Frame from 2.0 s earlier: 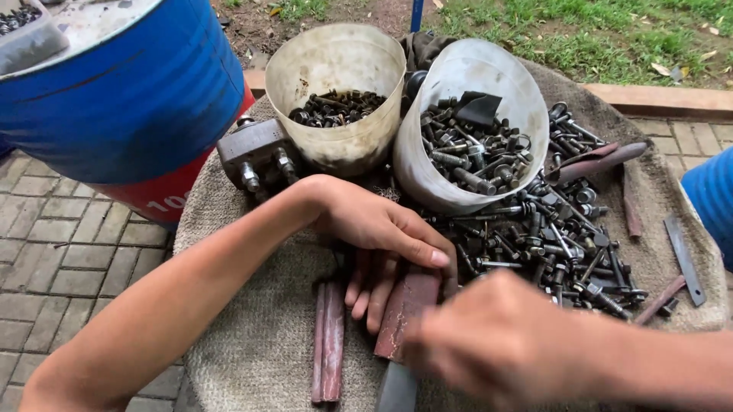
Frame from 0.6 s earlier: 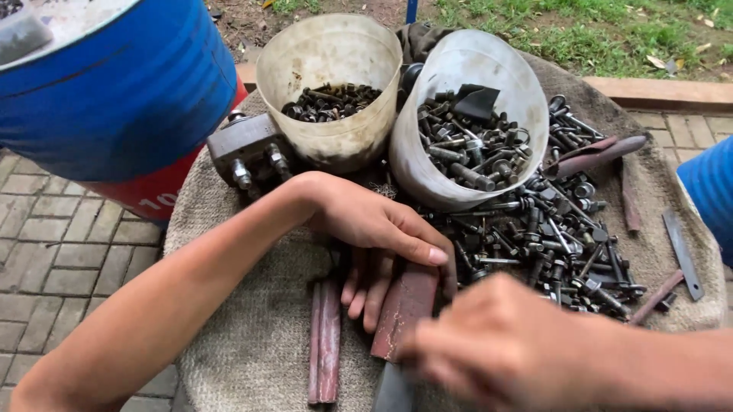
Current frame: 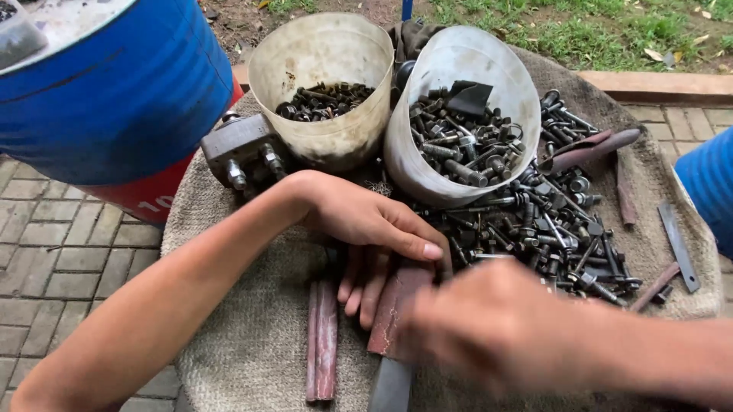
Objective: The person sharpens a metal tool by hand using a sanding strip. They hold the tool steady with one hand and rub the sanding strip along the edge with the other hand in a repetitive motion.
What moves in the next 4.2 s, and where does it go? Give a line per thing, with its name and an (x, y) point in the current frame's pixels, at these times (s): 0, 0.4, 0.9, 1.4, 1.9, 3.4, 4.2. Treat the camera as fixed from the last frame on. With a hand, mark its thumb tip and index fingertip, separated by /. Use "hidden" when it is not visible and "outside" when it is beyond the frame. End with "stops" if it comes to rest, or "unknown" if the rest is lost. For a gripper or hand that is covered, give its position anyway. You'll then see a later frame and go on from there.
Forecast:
left hand: (433, 254)/(451, 272) (422, 252)/(451, 258) (424, 251)/(452, 254) (434, 258)/(445, 289) (434, 257)/(445, 289) (434, 253)/(447, 282) (434, 259)/(451, 291)
right hand: (426, 336)/(426, 342) (412, 289)/(414, 288) (413, 287)/(410, 279) (419, 336)/(404, 341) (398, 369)/(425, 363) (434, 328)/(449, 346) (410, 366)/(398, 359)

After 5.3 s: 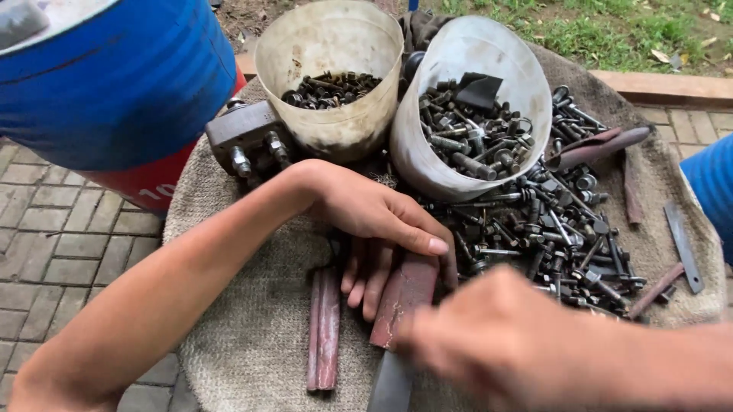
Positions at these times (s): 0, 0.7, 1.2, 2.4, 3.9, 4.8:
left hand: (442, 251)/(454, 284) (436, 243)/(456, 251) (438, 245)/(455, 268) (429, 244)/(450, 240) (433, 247)/(440, 266) (439, 248)/(449, 276)
right hand: (429, 345)/(469, 369) (429, 286)/(419, 290) (432, 346)/(406, 341) (429, 286)/(410, 279) (421, 282)/(413, 267) (437, 336)/(400, 318)

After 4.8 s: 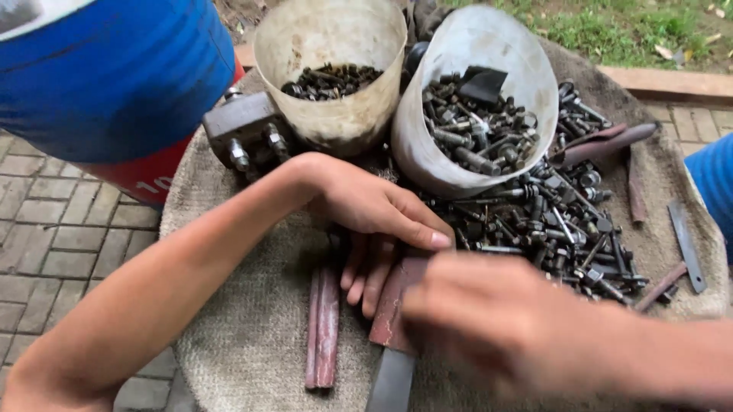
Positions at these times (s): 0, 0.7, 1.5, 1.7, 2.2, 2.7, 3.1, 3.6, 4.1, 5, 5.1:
small dark metal bolt: hidden (417, 336) (416, 305) hidden hidden hidden hidden hidden hidden hidden hidden
left hand: (442, 246)/(451, 274) (440, 243)/(456, 260) (442, 245)/(454, 265) (443, 248)/(450, 274) (441, 241)/(456, 266) (435, 244)/(458, 250) (439, 247)/(449, 272) (440, 246)/(458, 262) (434, 246)/(448, 265) (439, 242)/(451, 265) (436, 238)/(457, 250)
right hand: (440, 336)/(401, 318) (422, 352)/(407, 330) (427, 316)/(404, 293) (425, 330)/(404, 309) (423, 317)/(403, 291) (428, 315)/(404, 297) (432, 357)/(380, 340) (443, 316)/(408, 320) (423, 283)/(416, 277) (420, 322)/(394, 305) (433, 280)/(416, 292)

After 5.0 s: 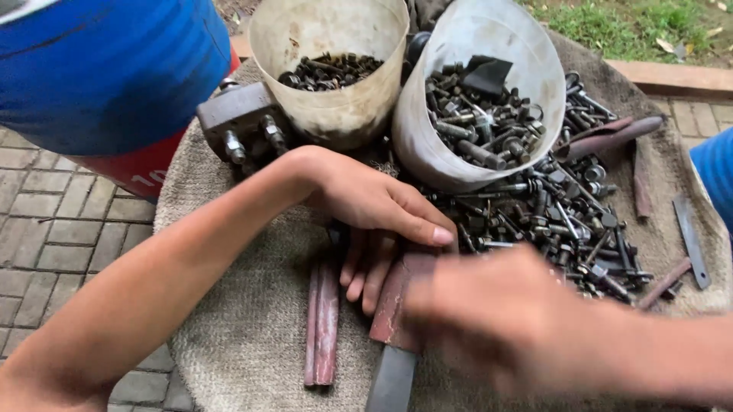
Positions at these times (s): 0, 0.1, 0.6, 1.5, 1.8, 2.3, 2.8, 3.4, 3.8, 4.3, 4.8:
small dark metal bolt: hidden hidden hidden (442, 242) (486, 247) (489, 269) (488, 271) (485, 273) (489, 272) hidden hidden
left hand: (443, 238)/(455, 260) (440, 233)/(460, 245) (450, 233)/(450, 264) (445, 212)/(420, 245) (459, 162)/(430, 285) (382, 300)/(418, 285) (382, 299)/(459, 268) (387, 297)/(426, 270) (394, 289)/(429, 272) (389, 286)/(462, 260) (392, 290)/(446, 274)
right hand: (424, 320)/(397, 302) (438, 276)/(420, 288) (437, 327)/(406, 329) (428, 255)/(422, 238) (432, 244)/(431, 232) (428, 264)/(415, 251) (428, 289)/(413, 275) (422, 276)/(415, 256) (432, 276)/(426, 259) (428, 296)/(419, 283) (437, 296)/(426, 272)

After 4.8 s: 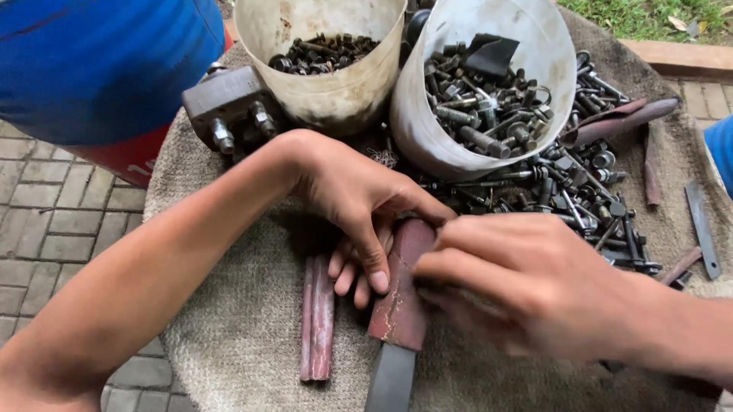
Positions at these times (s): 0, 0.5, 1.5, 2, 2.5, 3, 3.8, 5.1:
left hand: (386, 286)/(443, 267) (386, 287)/(438, 269) (385, 300)/(450, 296) (387, 315)/(435, 310) (387, 317)/(438, 320) (381, 312)/(455, 301) (380, 324)/(408, 309) (375, 320)/(448, 300)
right hand: (433, 293)/(421, 268) (435, 326)/(414, 296) (433, 308)/(414, 287) (431, 319)/(411, 298) (438, 328)/(413, 304) (435, 352)/(396, 324) (439, 371)/(399, 332) (432, 354)/(387, 329)

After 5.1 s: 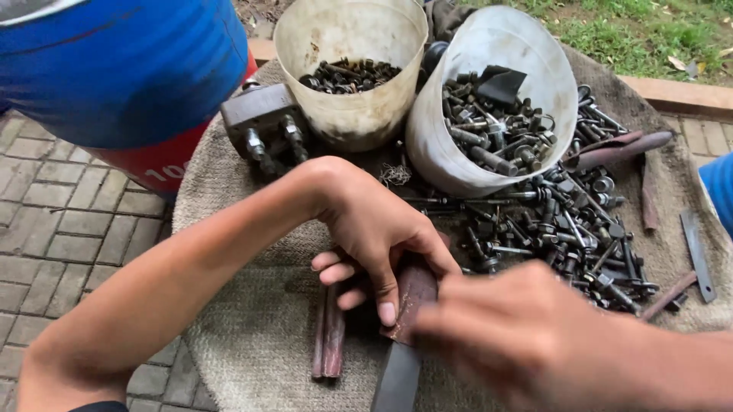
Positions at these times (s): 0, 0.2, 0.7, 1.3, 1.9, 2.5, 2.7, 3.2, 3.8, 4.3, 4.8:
left hand: (389, 318)/(457, 307) (389, 321)/(426, 312) (392, 323)/(427, 311) (392, 322)/(410, 305) (392, 320)/(423, 314) (392, 320)/(444, 315) (390, 320)/(426, 316) (392, 323)/(423, 315) (393, 322)/(418, 310) (393, 322)/(414, 309) (389, 321)/(429, 315)
right hand: (446, 345)/(404, 323) (435, 359)/(410, 334) (444, 351)/(411, 334) (432, 317)/(431, 296) (447, 317)/(416, 304) (437, 307)/(417, 292) (435, 306)/(416, 289) (436, 329)/(415, 313) (445, 357)/(414, 322) (433, 342)/(401, 326) (435, 351)/(405, 330)

